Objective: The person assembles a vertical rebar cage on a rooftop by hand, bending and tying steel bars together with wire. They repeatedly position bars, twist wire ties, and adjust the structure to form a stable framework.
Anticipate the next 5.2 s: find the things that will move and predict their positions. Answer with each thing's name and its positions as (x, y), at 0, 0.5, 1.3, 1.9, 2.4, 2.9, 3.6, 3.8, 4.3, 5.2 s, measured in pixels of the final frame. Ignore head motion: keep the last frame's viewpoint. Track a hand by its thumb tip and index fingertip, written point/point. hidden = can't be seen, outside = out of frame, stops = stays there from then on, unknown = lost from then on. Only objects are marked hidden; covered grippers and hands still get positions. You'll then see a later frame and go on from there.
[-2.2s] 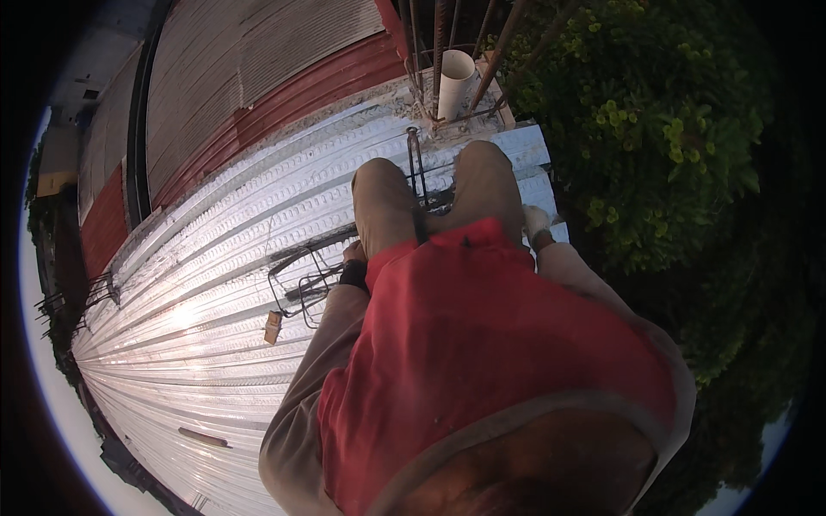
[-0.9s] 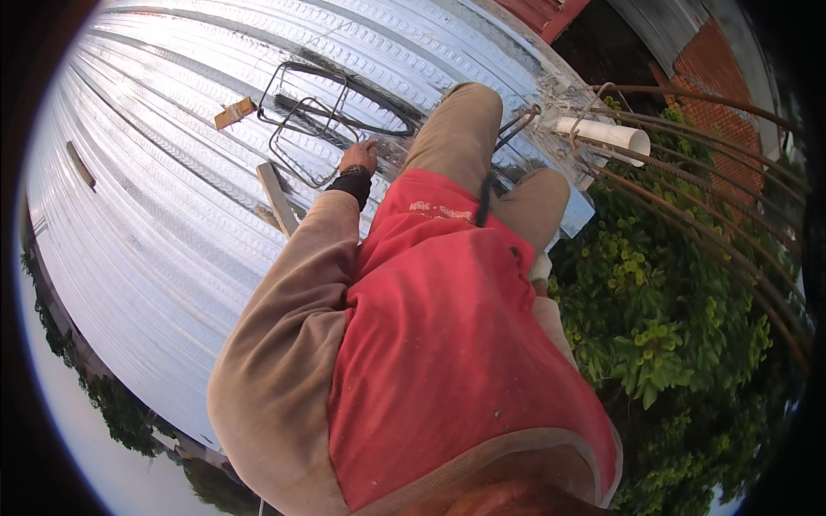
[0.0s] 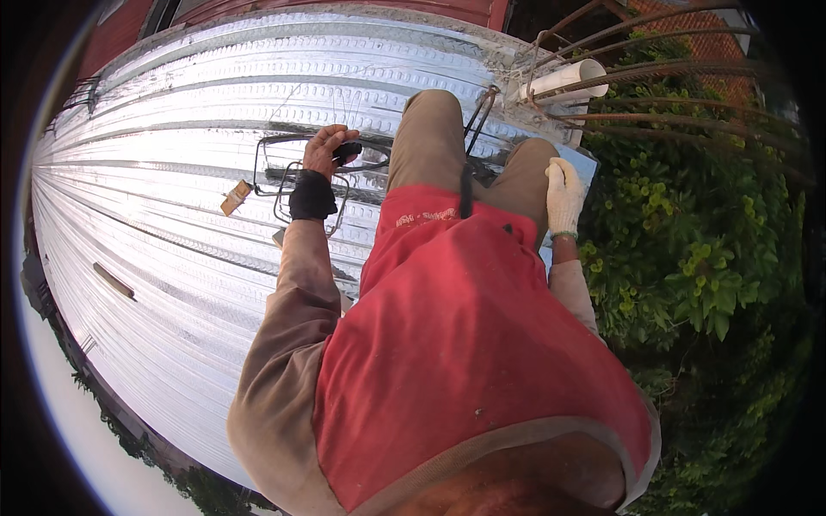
thin piece of tie wire: (329, 114) (508, 125) (517, 142) (491, 162) (535, 148) (539, 109) (526, 119) (524, 122) (526, 117) (531, 110)
left hand: (343, 132)/(346, 128) (502, 143)/(502, 136) (509, 117)/(504, 114) (465, 137)/(479, 138) (506, 116)/(520, 112) (517, 82)/(533, 83) (517, 128)/(515, 129) (518, 132)/(519, 132) (522, 121)/(514, 100) (525, 85)/(534, 86)
right hand: (552, 167)/(551, 162) (524, 129)/(518, 117) (537, 160)/(531, 151) (516, 190)/(512, 180) (557, 181)/(553, 175) (551, 130)/(552, 122) (537, 117)/(539, 117) (531, 116)/(538, 119) stops

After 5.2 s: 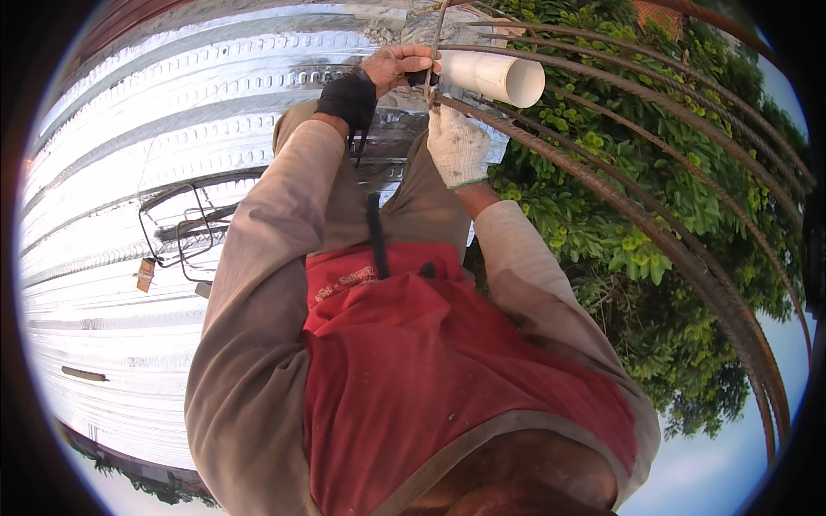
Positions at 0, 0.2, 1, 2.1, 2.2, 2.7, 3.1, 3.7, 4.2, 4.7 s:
left hand: (425, 63)/(438, 59) (425, 68)/(439, 63) (458, 89)/(456, 87) (420, 109)/(420, 106) (425, 110)/(418, 108) (418, 103)/(422, 98) (410, 107)/(422, 104) (434, 117)/(430, 97) (418, 94)/(420, 107) (417, 114)/(419, 96)
right hand: (434, 112)/(442, 106) (435, 113)/(443, 108) (450, 110)/(448, 110) (415, 115)/(411, 113) (405, 119)/(401, 118) (425, 109)/(422, 109) (428, 111)/(431, 111) (450, 138)/(444, 132) (456, 143)/(450, 139) (443, 135)/(436, 130)

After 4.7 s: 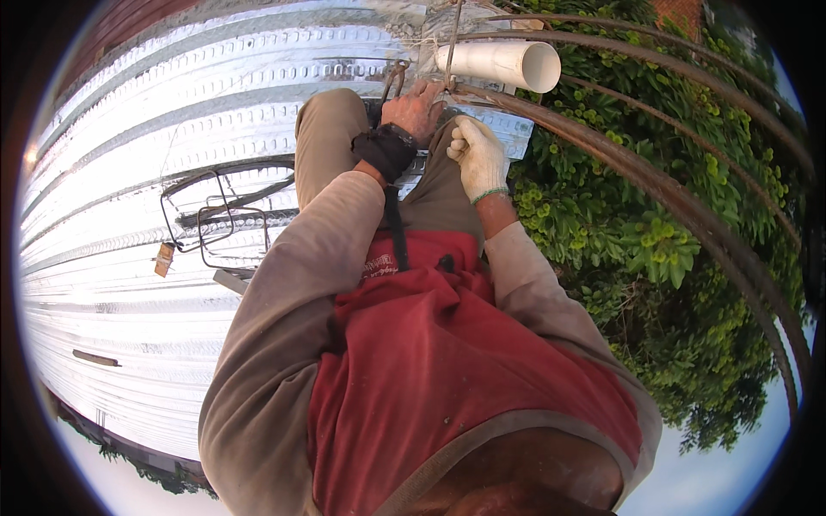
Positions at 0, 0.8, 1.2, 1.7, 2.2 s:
long steel tying pincers: (391, 88) (389, 87) (397, 118) (431, 141) (437, 142)
thin piece of tie wire: (449, 94) (447, 86) (447, 86) (447, 86) (460, 68)
left hand: (439, 103)/(441, 85) (311, 76)/(316, 74) (371, 84)/(366, 81) (430, 109)/(417, 80) unknown
right hand: (465, 123)/(459, 119) (375, 107)/(401, 99) (384, 125)/(383, 138) (410, 135)/(400, 136) (409, 154)/(407, 108)

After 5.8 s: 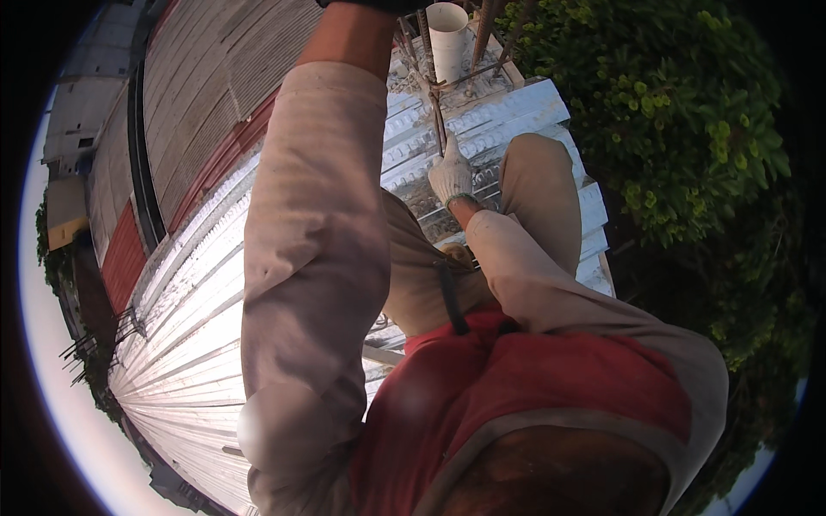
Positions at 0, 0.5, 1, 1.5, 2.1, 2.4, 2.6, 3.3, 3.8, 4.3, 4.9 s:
long steel tying pincers: (440, 128) (435, 123) (438, 139) (441, 132) (436, 131) (434, 125) (434, 124) (435, 125) (439, 130) (440, 130) (442, 162)
right hand: (431, 163)/(442, 136) (432, 161)/(441, 154) (430, 158)/(426, 165) (432, 163)/(437, 174) (422, 160)/(413, 167) (422, 161)/(423, 169) (428, 169)/(439, 169) (431, 168)/(441, 173) (423, 166)/(426, 176) (435, 166)/(442, 172) (462, 179)/(477, 188)

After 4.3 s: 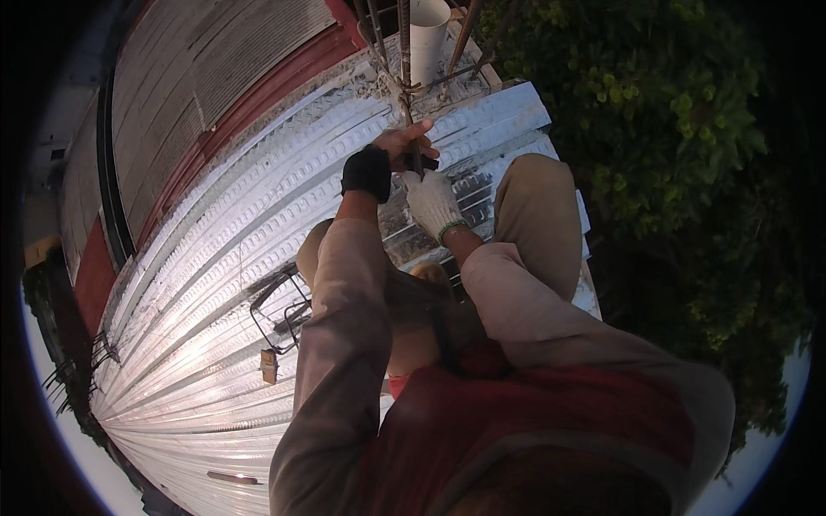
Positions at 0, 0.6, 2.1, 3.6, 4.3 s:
long steel tying pincers: (413, 137) (417, 173) (295, 226) (326, 241) (326, 241)
left hand: (429, 122)/(423, 142) outside (318, 227)/(307, 236) (412, 190)/(399, 192) (413, 194)/(400, 200)
right hand: (408, 177)/(415, 183) (439, 191)/(456, 200) (383, 200)/(387, 184) (466, 169)/(468, 166) (461, 181)/(461, 181)

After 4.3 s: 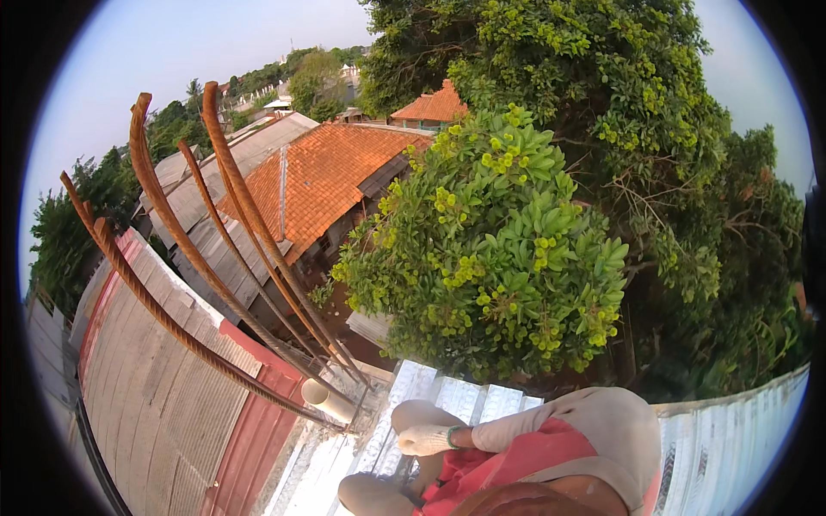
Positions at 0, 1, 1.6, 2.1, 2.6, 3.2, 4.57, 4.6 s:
thin piece of tie wire: hidden outside (548, 501) (536, 513) outside (529, 506) (541, 481) (539, 479)
left hand: (390, 476)/(386, 484) outside outside outside outside outside/(512, 515) (529, 495)/(526, 487) (528, 492)/(524, 485)
right hand: (402, 451)/(404, 450) outside (561, 494)/(557, 496) (552, 502)/(544, 500) outside (547, 491)/(538, 492) (558, 475)/(552, 475) (557, 472)/(551, 472)

